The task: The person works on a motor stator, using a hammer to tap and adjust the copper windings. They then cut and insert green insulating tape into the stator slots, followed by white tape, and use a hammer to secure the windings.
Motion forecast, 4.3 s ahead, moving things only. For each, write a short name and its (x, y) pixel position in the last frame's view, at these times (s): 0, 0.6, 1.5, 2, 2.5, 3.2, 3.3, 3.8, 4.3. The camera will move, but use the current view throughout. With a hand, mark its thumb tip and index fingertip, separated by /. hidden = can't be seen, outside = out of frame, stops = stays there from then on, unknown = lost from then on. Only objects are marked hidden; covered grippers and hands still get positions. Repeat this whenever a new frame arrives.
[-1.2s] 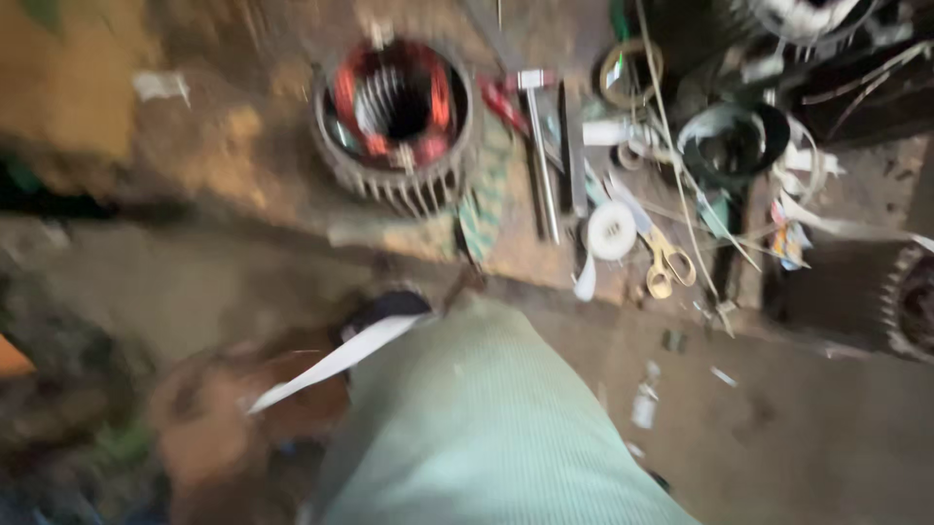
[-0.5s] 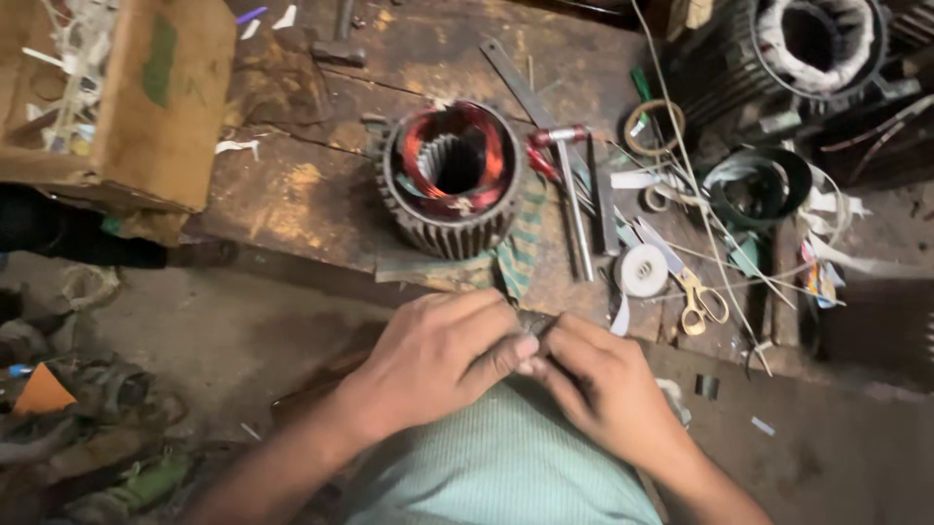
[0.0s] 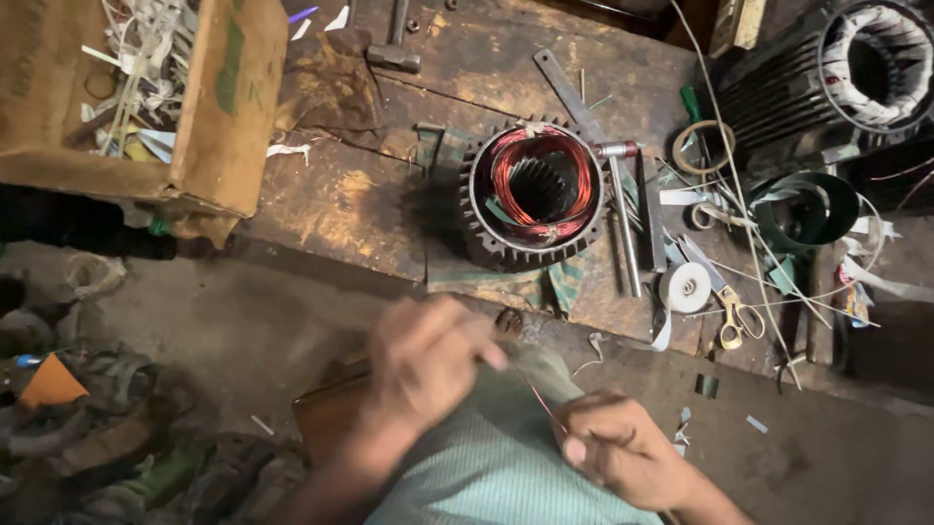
white cloth tape strip: hidden (445, 325) (468, 338) (453, 333) (451, 328) (491, 323) (521, 330) (528, 337) hidden
thin copper wire piece: (541, 401) (532, 388) (519, 370) (483, 302) (465, 288) (514, 297) (514, 294) (523, 307) (631, 365)
left hand: (477, 328)/(480, 333) (486, 332)/(486, 311) (508, 361)/(506, 357) (501, 351)/(483, 336) (491, 338)/(481, 325) (499, 333)/(501, 304) (507, 334)/(505, 318) (493, 314)/(500, 317) (561, 352)/(559, 337)
right hand: (571, 445)/(605, 462) (538, 389)/(544, 390) (522, 398)/(525, 432) (513, 364)/(519, 357) (510, 353)/(516, 349) (524, 342)/(524, 335) (527, 342)/(531, 330) (546, 344)/(555, 338) (592, 379)/(586, 343)

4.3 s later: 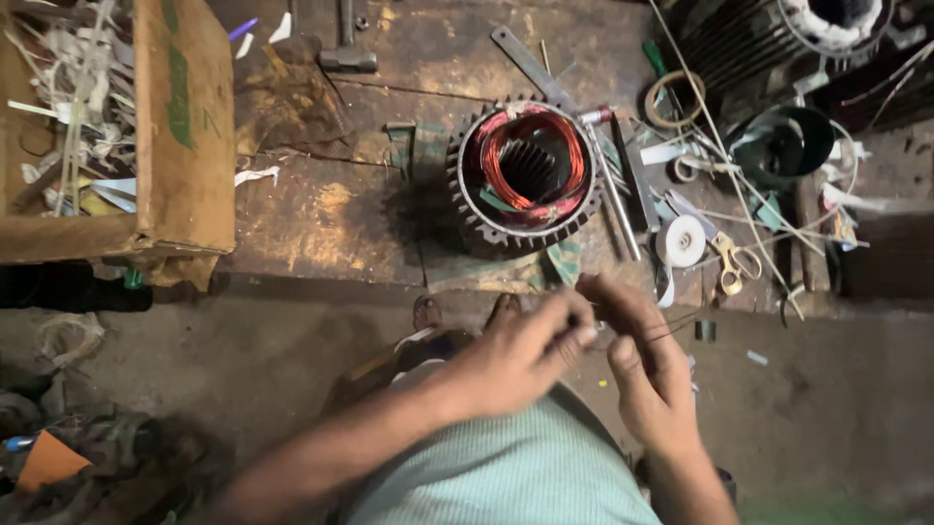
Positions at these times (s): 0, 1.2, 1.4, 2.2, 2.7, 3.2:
white cloth tape strip: hidden hidden (616, 279) (663, 200) hidden hidden
thin copper wire piece: (657, 330) (623, 313) (608, 273) (646, 173) (557, 35) hidden
left hand: (586, 329)/(578, 314) (605, 328)/(563, 336) (601, 297)/(570, 310) (501, 79)/outside (567, 119)/(546, 49) (499, 201)/(501, 193)
right hand: (621, 350)/(606, 315) (643, 312)/(629, 296) (637, 274)/(636, 252) (687, 187)/(688, 184) (654, 56)/(654, 41) (631, 185)/(625, 162)

